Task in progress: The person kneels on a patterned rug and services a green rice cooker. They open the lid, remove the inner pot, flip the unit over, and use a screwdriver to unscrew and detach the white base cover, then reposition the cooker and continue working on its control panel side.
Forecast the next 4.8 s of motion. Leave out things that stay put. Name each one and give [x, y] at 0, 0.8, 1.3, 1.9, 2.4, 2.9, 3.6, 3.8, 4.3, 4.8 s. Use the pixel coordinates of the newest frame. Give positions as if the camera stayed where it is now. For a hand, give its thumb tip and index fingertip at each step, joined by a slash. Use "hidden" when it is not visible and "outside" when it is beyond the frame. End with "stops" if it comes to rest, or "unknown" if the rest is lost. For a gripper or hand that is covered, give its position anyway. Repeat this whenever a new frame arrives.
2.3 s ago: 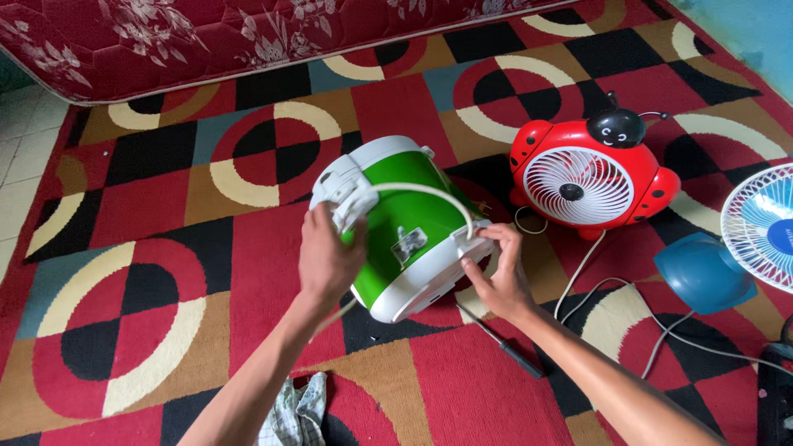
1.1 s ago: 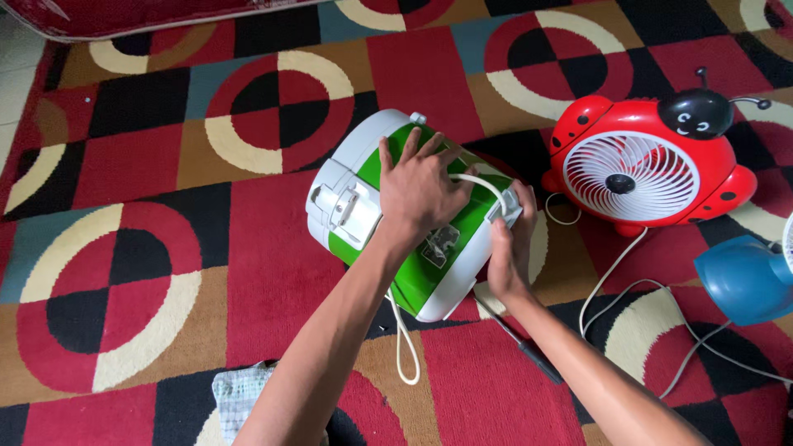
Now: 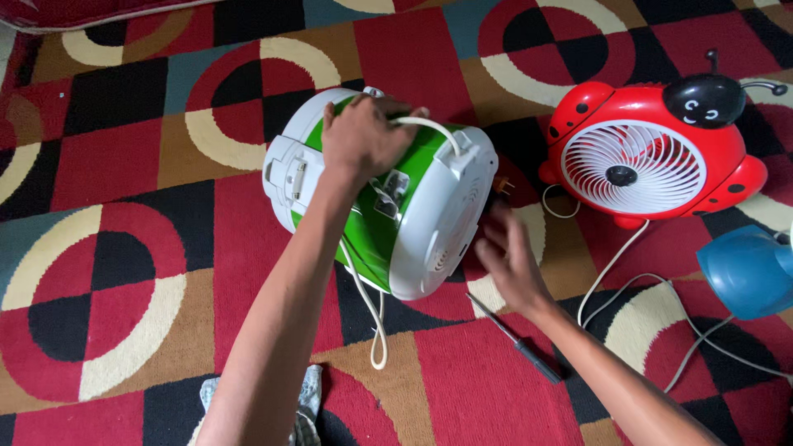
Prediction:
green and white rice cooker: [382, 195] [321, 177] [268, 179] [293, 224] [309, 231] [317, 233] [328, 233] [328, 231] [333, 228] [331, 237]
black-handled screwdriver: [515, 339] [487, 258] [401, 242] [407, 303] [416, 317] [431, 308] [331, 293] [329, 279] [326, 275] [386, 256]
left hand: [428, 112]/[414, 113] [232, 89]/[252, 110] [144, 151]/[187, 154] [167, 179]/[203, 169] [187, 174]/[219, 163] [192, 178]/[225, 167] [212, 178]/[239, 165] [209, 172]/[239, 163] [220, 177]/[245, 164] [257, 181]/[267, 163]
right hand: [482, 248]/[499, 210] [479, 260]/[475, 259] [363, 202]/[368, 209] [376, 278]/[383, 253] [386, 289]/[397, 257] [399, 290]/[411, 264] [315, 285]/[294, 250] [314, 278]/[300, 244] [317, 260]/[319, 236] [376, 223]/[381, 194]

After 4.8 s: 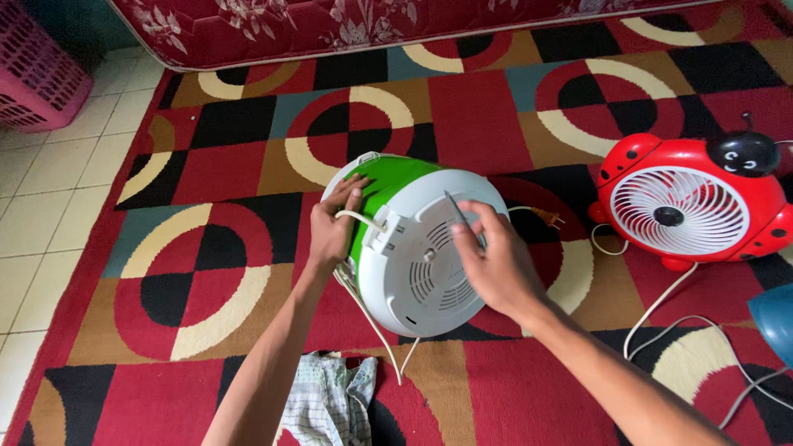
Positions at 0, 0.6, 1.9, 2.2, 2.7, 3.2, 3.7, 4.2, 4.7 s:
green and white rice cooker: [414, 242] [424, 238] [463, 246] [465, 247] [466, 249] [464, 242] [458, 230] [450, 219] [450, 217]
black-handled screwdriver: [478, 245] [496, 238] [567, 343] [570, 344] [567, 341] [571, 327] [559, 313] [548, 325] [540, 335]
left hand: [360, 193]/[367, 180] [414, 215]/[402, 188] [510, 247]/[468, 190] [514, 248]/[466, 190] [517, 249]/[467, 194] [533, 245]/[502, 182] [522, 217]/[488, 162] [502, 191]/[470, 146] [498, 184]/[468, 142]
right hand: [458, 230]/[462, 210] [461, 235]/[488, 184] [556, 299]/[548, 293] [559, 300]/[551, 293] [557, 299]/[551, 294] [567, 289]/[556, 285] [546, 266]/[537, 264] [532, 284]/[522, 288] [527, 302]/[512, 307]

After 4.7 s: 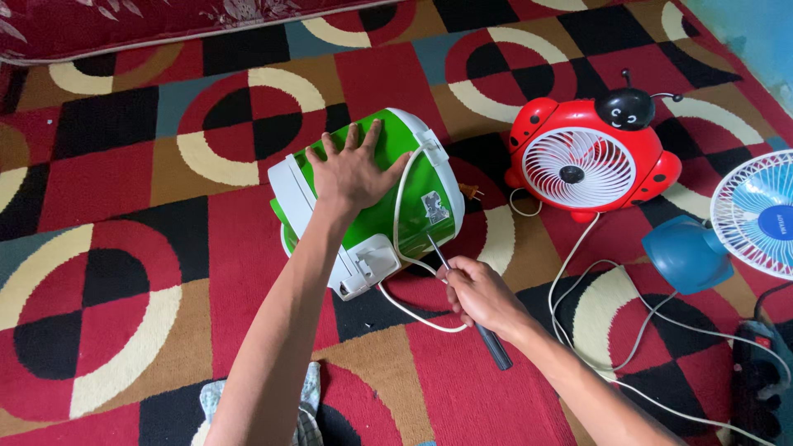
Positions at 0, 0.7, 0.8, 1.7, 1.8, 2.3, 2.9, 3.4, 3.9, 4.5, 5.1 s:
green and white rice cooker: [367, 199] [368, 203] [368, 203] [367, 203] [367, 202] [367, 202] [371, 207] [371, 213] [376, 220] [378, 215] [350, 207]
black-handled screwdriver: [468, 302] [474, 269] [472, 271] [473, 278] [473, 277] [472, 278] [475, 269] [482, 266] [490, 265] [489, 216] [417, 169]
left hand: [409, 159]/[375, 119] [414, 165]/[374, 125] [413, 164]/[374, 125] [410, 162]/[372, 124] [410, 161]/[372, 124] [407, 162]/[370, 124] [425, 161]/[382, 119] [438, 163]/[430, 133] [452, 185]/[438, 137] [463, 196]/[424, 121] [398, 157]/[340, 115]
right hand: [452, 272]/[440, 281] [463, 238]/[446, 237] [461, 242]/[443, 241] [461, 249]/[445, 250] [462, 249]/[445, 250] [460, 249]/[445, 249] [468, 240]/[456, 219] [462, 223]/[455, 213] [471, 223]/[467, 220] [473, 191]/[474, 193] [402, 158]/[402, 147]

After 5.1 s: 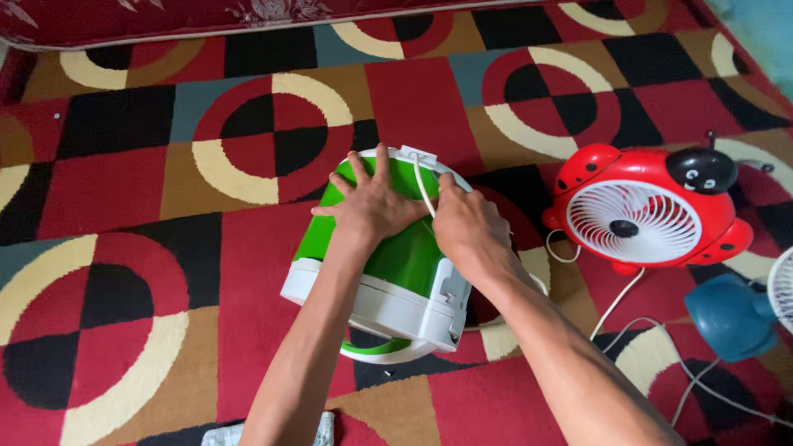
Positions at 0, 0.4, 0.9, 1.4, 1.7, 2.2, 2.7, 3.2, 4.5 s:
green and white rice cooker: [384, 254] [382, 255] [381, 255] [391, 268] [394, 283] [398, 283] [399, 284] [398, 279] [383, 262]
black-handled screwdriver: [461, 217] [459, 211] [506, 246] [554, 279] [546, 299] [533, 335] [537, 344] [548, 314] [501, 258]
left hand: [440, 200]/[376, 144] [439, 204]/[376, 147] [434, 200]/[371, 144] [431, 233]/[404, 154] [437, 251]/[441, 180] [414, 218]/[414, 162] [450, 315]/[410, 236] [450, 317]/[415, 236] [456, 293]/[403, 222]
right hand: [447, 205]/[445, 190] [443, 197]/[442, 185] [432, 181]/[432, 176] [540, 246]/[525, 243] [531, 288]/[515, 271] [520, 328]/[506, 308] [529, 337]/[518, 317] [542, 312]/[534, 316] [525, 281]/[517, 264]

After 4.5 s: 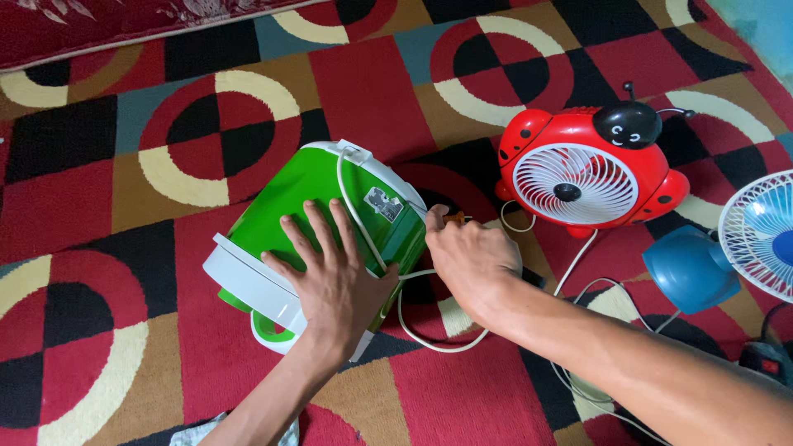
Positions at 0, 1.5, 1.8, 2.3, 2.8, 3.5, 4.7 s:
green and white rice cooker: [320, 248] [310, 207] [304, 210] [327, 235] [349, 270] [355, 269] [364, 216]
black-handled screwdriver: [449, 232] [455, 257] [418, 246] [422, 203] [464, 276] [476, 286] [426, 316]
left hand: [398, 271]/[333, 205] [328, 236]/[237, 175] [276, 240]/[180, 210] [273, 218]/[217, 189] [296, 264]/[227, 222] [329, 316]/[231, 261] [374, 286]/[329, 221]
right hand: [472, 252]/[466, 236] [435, 238]/[435, 252] [378, 230]/[387, 207] [384, 213]/[412, 203] [426, 292]/[432, 252] [439, 294]/[455, 241] [427, 326]/[425, 280]

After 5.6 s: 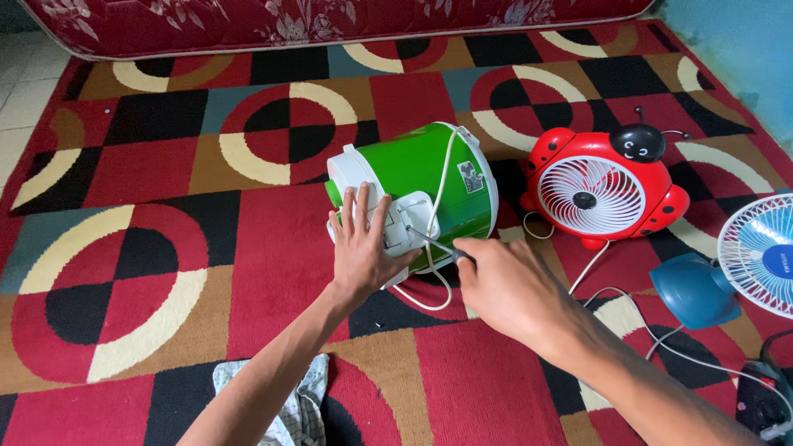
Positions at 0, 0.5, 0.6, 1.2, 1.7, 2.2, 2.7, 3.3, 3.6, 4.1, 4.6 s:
black-handled screwdriver: [458, 254] [444, 235] [441, 233] [443, 221] [446, 216] [452, 224] [445, 228] [449, 226] [447, 219] [450, 224] [444, 219]
right hand: [464, 260]/[464, 246] [454, 241]/[458, 246] [454, 244]/[456, 245] [453, 228]/[466, 233] [469, 228]/[455, 213] [447, 226]/[472, 233] [454, 237]/[457, 228] [457, 234]/[471, 237] [461, 227]/[449, 209] [466, 238]/[469, 244] [464, 221]/[455, 208]

